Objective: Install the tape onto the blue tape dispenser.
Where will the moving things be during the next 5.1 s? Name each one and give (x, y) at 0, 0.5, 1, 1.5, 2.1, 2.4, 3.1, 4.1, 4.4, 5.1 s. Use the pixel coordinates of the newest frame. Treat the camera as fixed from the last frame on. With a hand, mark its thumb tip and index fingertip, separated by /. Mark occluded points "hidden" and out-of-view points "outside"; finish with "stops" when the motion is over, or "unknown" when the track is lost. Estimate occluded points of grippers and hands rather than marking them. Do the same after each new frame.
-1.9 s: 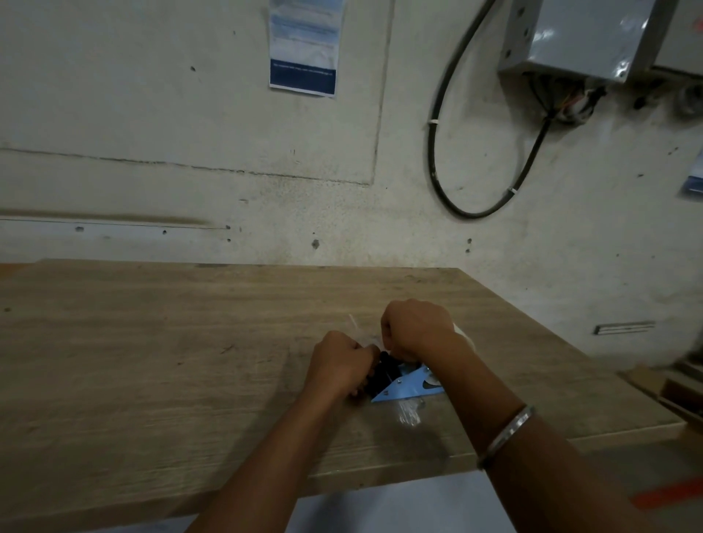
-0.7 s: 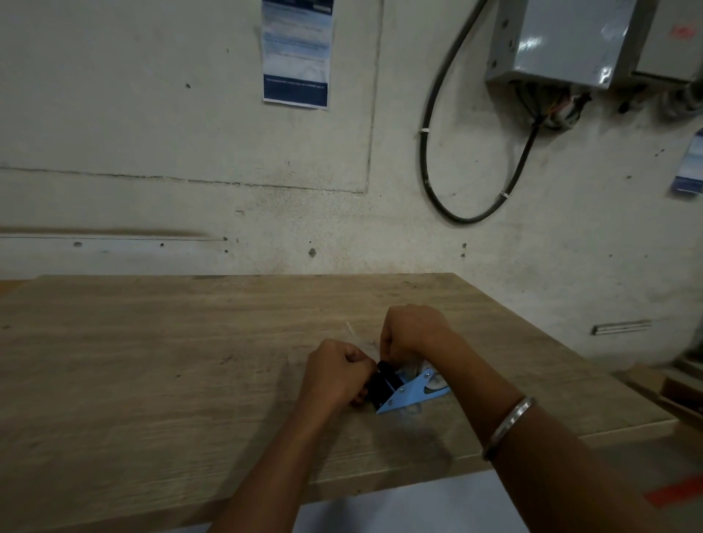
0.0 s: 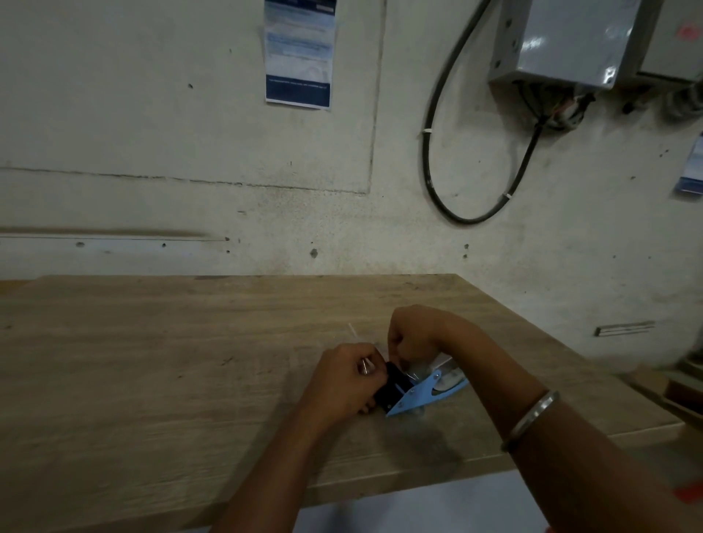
blue tape dispenser: (415, 390) (415, 393) (392, 389) (392, 386) (392, 389) (391, 390) (391, 388) (391, 389) (390, 385) (386, 385)
clear tape roll: (446, 371) (447, 367) (426, 364) (430, 364) (429, 368) (428, 368) (428, 363) stops
left hand: (375, 371)/(382, 373) (373, 370)/(377, 380) (355, 362)/(359, 377) (349, 365)/(353, 377) (364, 367)/(364, 366) (373, 355)/(366, 362) (348, 368)/(347, 374) (342, 364)/(343, 372) (339, 367)/(342, 372) (331, 367)/(337, 367)
right hand: (402, 356)/(397, 365) (406, 355)/(389, 347) (403, 370)/(392, 334) (431, 341)/(417, 334) (392, 354)/(390, 337) (388, 356)/(389, 340) (420, 347)/(413, 332) (392, 345)/(393, 333) (401, 356)/(397, 334) (382, 355)/(386, 337)

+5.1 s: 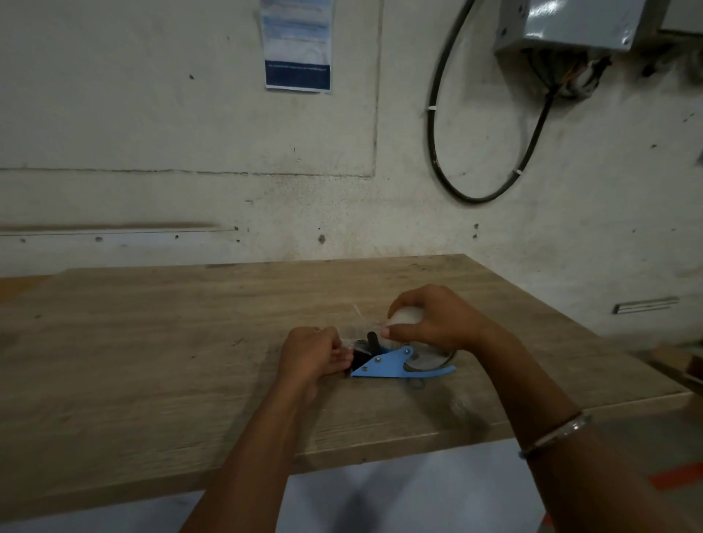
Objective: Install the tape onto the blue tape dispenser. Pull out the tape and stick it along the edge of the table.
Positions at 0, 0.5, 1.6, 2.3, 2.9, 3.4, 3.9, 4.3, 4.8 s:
blue tape dispenser: (388, 360) (383, 362) (326, 296) (366, 307) (341, 315) (343, 320) (346, 331) (345, 331) (350, 341)
clear tape roll: (423, 340) (419, 339) (356, 326) (386, 350) (372, 329) (371, 330) (376, 345) (376, 344) (383, 355)
left hand: (334, 345)/(340, 345) (331, 337)/(337, 338) (347, 308)/(351, 319) (322, 312)/(324, 322) (310, 300)/(316, 311) (340, 278)/(351, 304) (342, 304)/(344, 306) (346, 291)/(352, 320) (342, 312)/(348, 326)
right hand: (382, 331)/(387, 315) (399, 316)/(398, 311) (339, 340)/(356, 307) (376, 301)/(377, 316) (338, 293)/(352, 298) (331, 278)/(354, 287) (340, 296)/(356, 290) (338, 287)/(358, 294) (344, 306)/(360, 301)

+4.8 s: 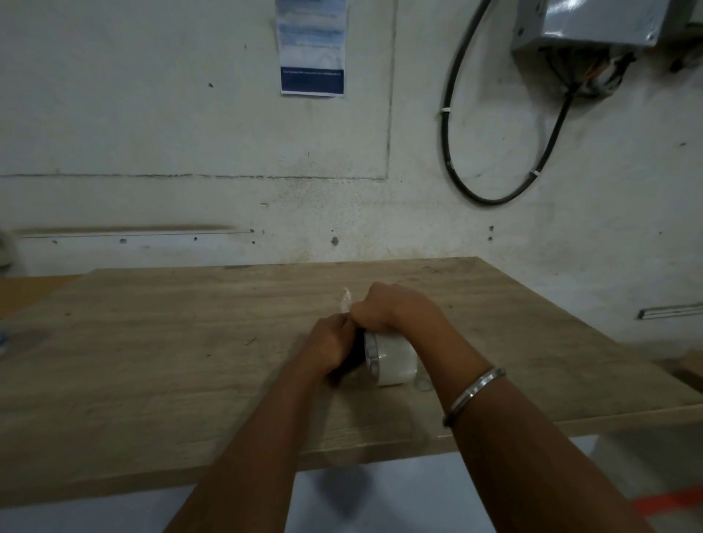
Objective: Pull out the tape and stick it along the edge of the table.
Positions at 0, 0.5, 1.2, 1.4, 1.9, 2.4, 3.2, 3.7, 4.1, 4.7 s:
blue tape dispenser: (359, 343) (367, 360) (366, 356) (367, 357) (367, 353) (372, 352) (371, 364) (373, 363) (373, 368) (377, 376)
clear tape roll: (391, 357) (403, 378) (403, 375) (404, 376) (402, 372) (403, 380) (409, 388) (414, 388) (415, 386) (419, 398)
left hand: (351, 314)/(357, 328) (360, 329)/(362, 351) (365, 337)/(376, 353) (364, 338)/(376, 356) (365, 323)/(369, 357) (364, 336)/(367, 359) (370, 337)/(369, 373) (372, 337)/(381, 354) (368, 343)/(382, 353) (370, 352)/(379, 351)
right hand: (353, 308)/(369, 303) (361, 325)/(378, 321) (359, 330)/(374, 323) (360, 335)/(375, 326) (362, 313)/(377, 322) (360, 331)/(390, 344) (370, 336)/(395, 351) (369, 337)/(390, 338) (367, 342)/(380, 339) (372, 349)/(385, 343)

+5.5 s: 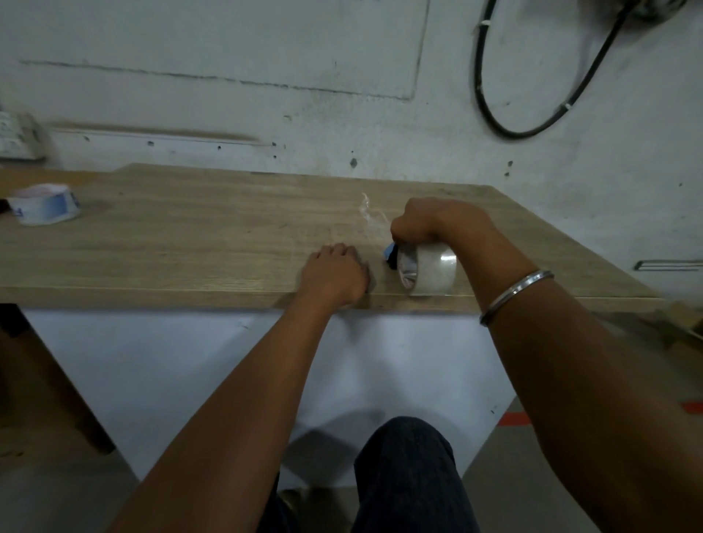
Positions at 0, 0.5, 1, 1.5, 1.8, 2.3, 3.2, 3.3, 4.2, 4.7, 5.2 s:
blue tape dispenser: (392, 254) (394, 255) (393, 255) (401, 271) (407, 278) (408, 288) (421, 327) (423, 330) (421, 338) (417, 329) (400, 344)
clear tape roll: (427, 268) (427, 268) (427, 270) (441, 295) (450, 307) (449, 317) (466, 386) (466, 397) (436, 406) (435, 389) (439, 396)
left hand: (363, 261)/(347, 255) (365, 248)/(372, 241) (370, 256)/(391, 253) (373, 266)/(397, 265) (379, 270)/(402, 276) (379, 276)/(407, 278) (396, 307)/(417, 306) (397, 310)/(416, 311) (413, 320)/(409, 321) (417, 311)/(409, 313) (387, 314)/(385, 334)
right hand: (396, 232)/(404, 228) (396, 232)/(404, 228) (396, 235)/(406, 230) (406, 251)/(417, 252) (410, 261)/(425, 264) (414, 263)/(428, 265) (428, 326)/(453, 336) (429, 331)/(454, 343) (407, 361)/(424, 348) (407, 338)/(426, 321) (418, 345)/(410, 338)

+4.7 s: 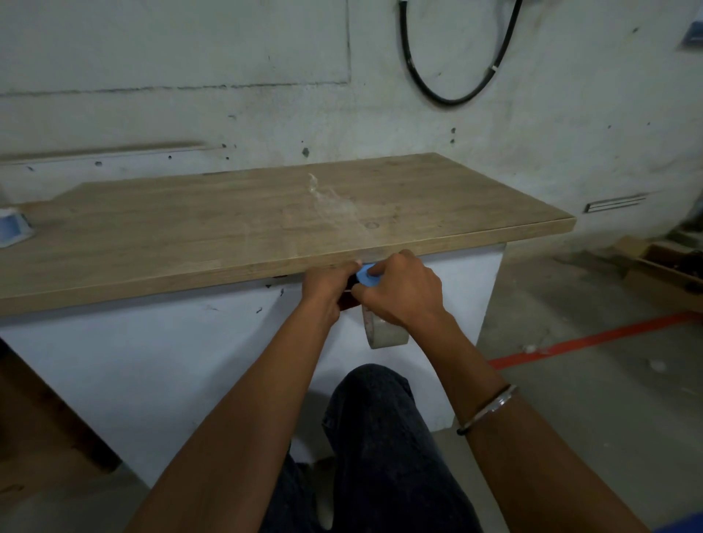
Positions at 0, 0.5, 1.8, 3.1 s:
blue tape dispenser: (366, 278) (350, 291) (333, 180) (322, 181)
clear tape roll: (386, 324) (387, 326) (330, 212) (318, 203)
left hand: (364, 264)/(359, 268) (336, 269)/(339, 288) (301, 190)/(311, 195) (292, 184)/(304, 194)
right hand: (354, 284)/(372, 270) (361, 286)/(356, 284) (342, 181)/(333, 193) (332, 181)/(326, 197)

